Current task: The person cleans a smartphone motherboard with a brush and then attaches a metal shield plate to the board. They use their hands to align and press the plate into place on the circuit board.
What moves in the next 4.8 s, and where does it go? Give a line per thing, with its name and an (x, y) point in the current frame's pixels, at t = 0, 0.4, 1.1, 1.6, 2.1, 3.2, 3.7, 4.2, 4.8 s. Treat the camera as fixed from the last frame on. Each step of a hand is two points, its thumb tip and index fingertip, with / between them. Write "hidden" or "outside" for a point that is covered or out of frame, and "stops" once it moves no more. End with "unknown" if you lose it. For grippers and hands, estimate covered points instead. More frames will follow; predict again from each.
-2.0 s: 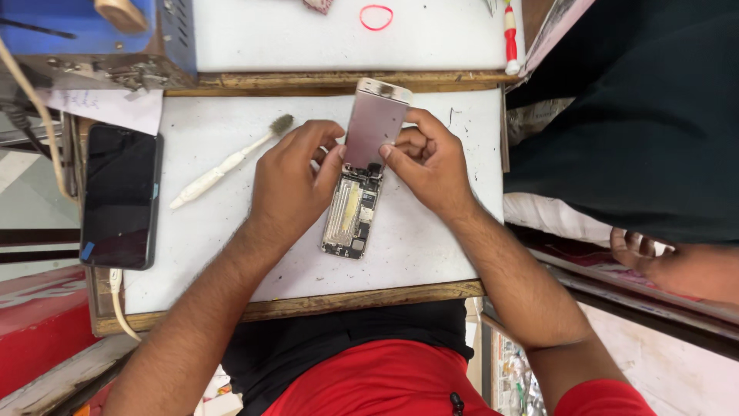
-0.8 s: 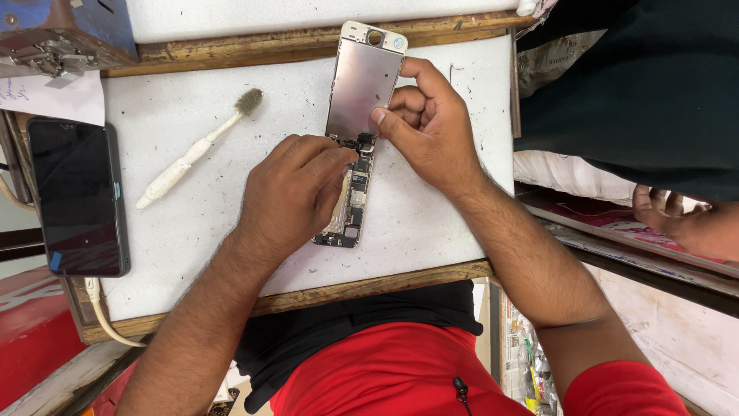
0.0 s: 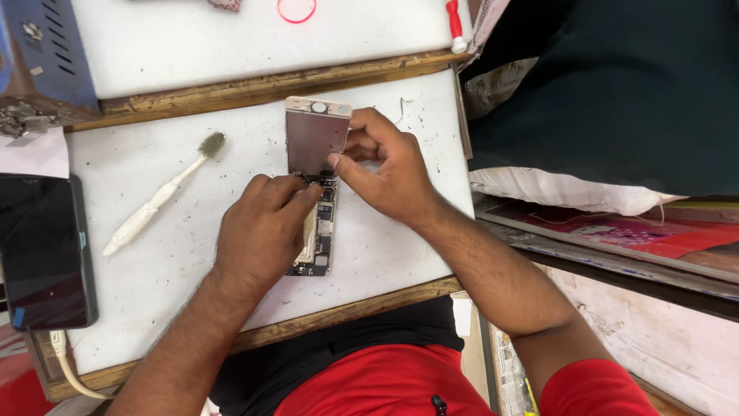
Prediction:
phone display panel with metal back plate: (315, 136) (308, 145) (300, 146) (293, 151) (294, 151) (307, 144) (301, 140) (297, 138) (294, 145)
left hand: (299, 208)/(318, 187) (299, 216)/(314, 191) (291, 221)/(314, 193) (293, 222)/(313, 193) (293, 219)/(311, 194) (297, 216)/(313, 199) (312, 208)/(314, 191) (309, 197)/(307, 186) (302, 201)/(309, 190)
right hand: (335, 159)/(336, 134) (331, 164)/(329, 141) (327, 163)/(325, 142) (322, 166)/(319, 148) (321, 167)/(320, 148) (331, 163)/(334, 144) (327, 162)/(336, 146) (326, 161)/(330, 137) (327, 164)/(329, 147)

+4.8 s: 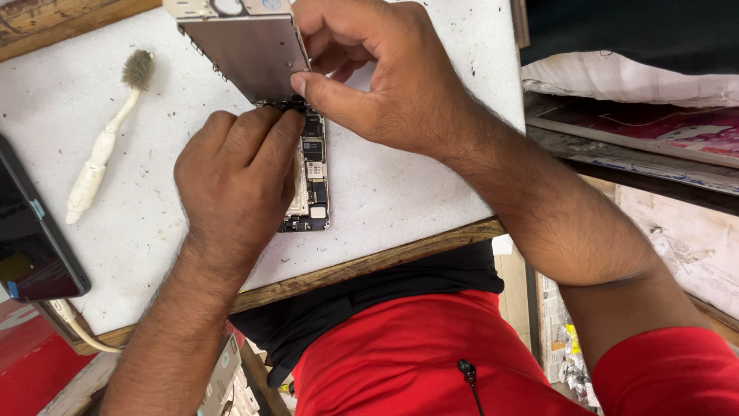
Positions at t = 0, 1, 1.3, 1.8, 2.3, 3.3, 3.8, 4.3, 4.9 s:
left hand: (287, 131)/(292, 115) (292, 149)/(297, 120) (289, 151)/(296, 122) (281, 156)/(296, 122) (289, 149)/(297, 120) (290, 147)/(296, 121) (286, 152)/(295, 123) (288, 153)/(296, 120) (278, 151)/(299, 120)
right hand: (302, 74)/(298, 46) (296, 83)/(302, 64) (297, 84)/(295, 60) (296, 77)/(292, 57) (293, 78)/(289, 58) (298, 77)/(290, 47) (297, 81)/(301, 59) (295, 81)/(295, 58) (294, 77)/(293, 58)

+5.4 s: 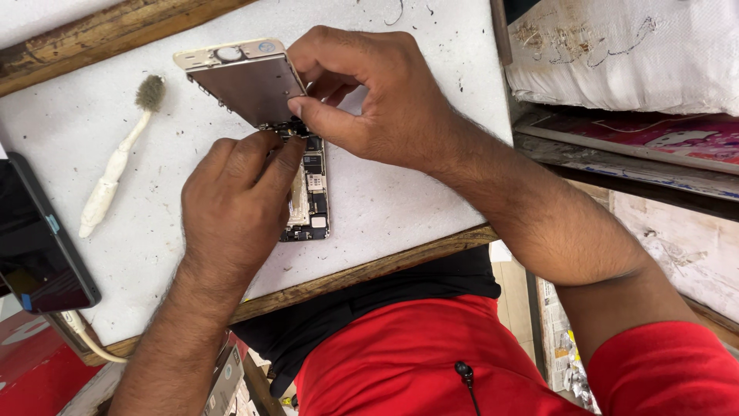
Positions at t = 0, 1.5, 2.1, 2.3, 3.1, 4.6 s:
phone display panel with metal back plate: (245, 82) (262, 79) (255, 83) (255, 83) (251, 81) (247, 86)

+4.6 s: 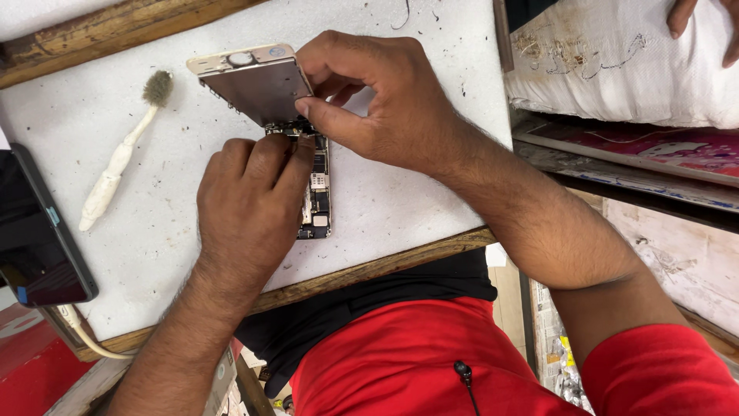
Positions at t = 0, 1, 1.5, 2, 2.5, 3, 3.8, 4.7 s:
phone display panel with metal back plate: (255, 84) (258, 79) (255, 83) (253, 82) (261, 70) (265, 54) (245, 66) (258, 71)
left hand: (297, 161)/(305, 137) (285, 160)/(303, 131) (293, 157)/(301, 134) (297, 161)/(303, 137) (292, 158)/(300, 141) (293, 136)/(297, 127) (284, 139)/(288, 130) (293, 145)/(297, 128)
right hand: (301, 102)/(303, 84) (300, 98)/(304, 82) (300, 101)/(304, 85) (300, 101)/(302, 82) (302, 90)/(301, 70) (306, 80)/(307, 57) (295, 91)/(296, 69) (302, 94)/(308, 74)

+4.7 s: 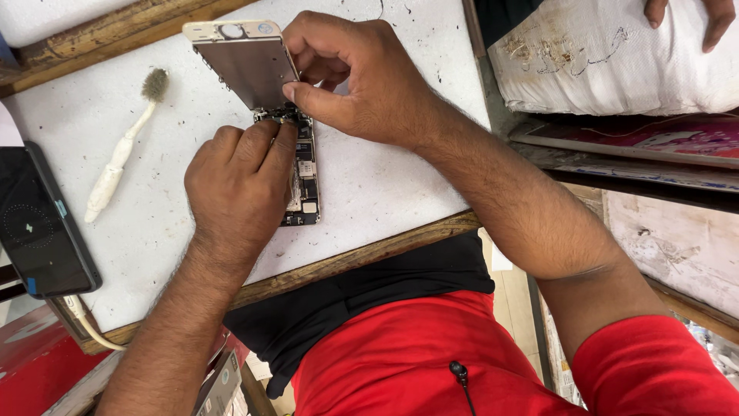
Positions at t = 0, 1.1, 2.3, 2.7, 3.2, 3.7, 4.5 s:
phone display panel with metal back plate: (247, 66) (263, 72) (252, 60) (239, 56) (231, 60) (228, 79) (230, 83)
left hand: (284, 139)/(287, 122) (306, 158)/(300, 136) (289, 129)/(287, 116) (283, 123)/(279, 124) (282, 135)/(282, 124) (279, 141)/(282, 127) (279, 145)/(284, 130)
right hand: (289, 87)/(294, 67) (298, 91)/(304, 80) (291, 86)/(295, 68) (286, 85)/(288, 58) (287, 85)/(284, 65) (285, 91)/(278, 77) (282, 93)/(284, 79)

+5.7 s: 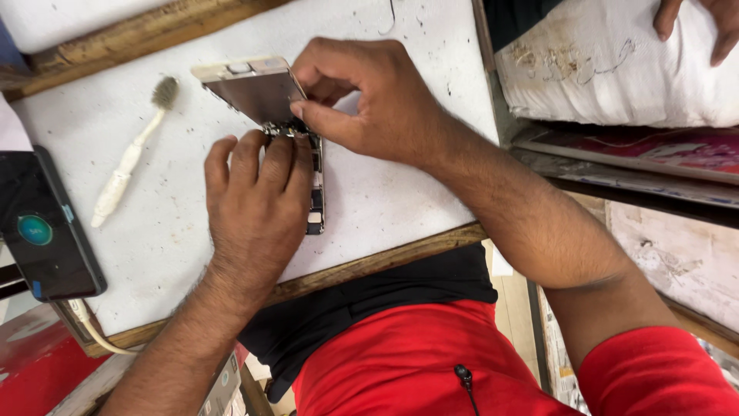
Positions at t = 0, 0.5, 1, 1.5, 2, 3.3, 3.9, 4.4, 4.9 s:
phone display panel with metal back plate: (254, 92) (272, 83) (311, 76) (333, 81) (339, 87) (322, 90) (315, 80) (306, 89) (307, 88)
left hand: (298, 161)/(296, 139) (301, 162)/(301, 142) (307, 163)/(307, 134) (303, 165)/(305, 132) (316, 165)/(308, 129) (308, 168)/(309, 139) (298, 166)/(306, 131) (296, 160)/(307, 133) (302, 161)/(311, 138)
right hand: (297, 105)/(307, 90) (308, 105)/(316, 96) (332, 126)/(333, 87) (332, 119)/(327, 86) (335, 120)/(333, 88) (323, 122)/(320, 90) (325, 122)/(334, 95) (319, 124)/(320, 91) (320, 125)/(319, 87)

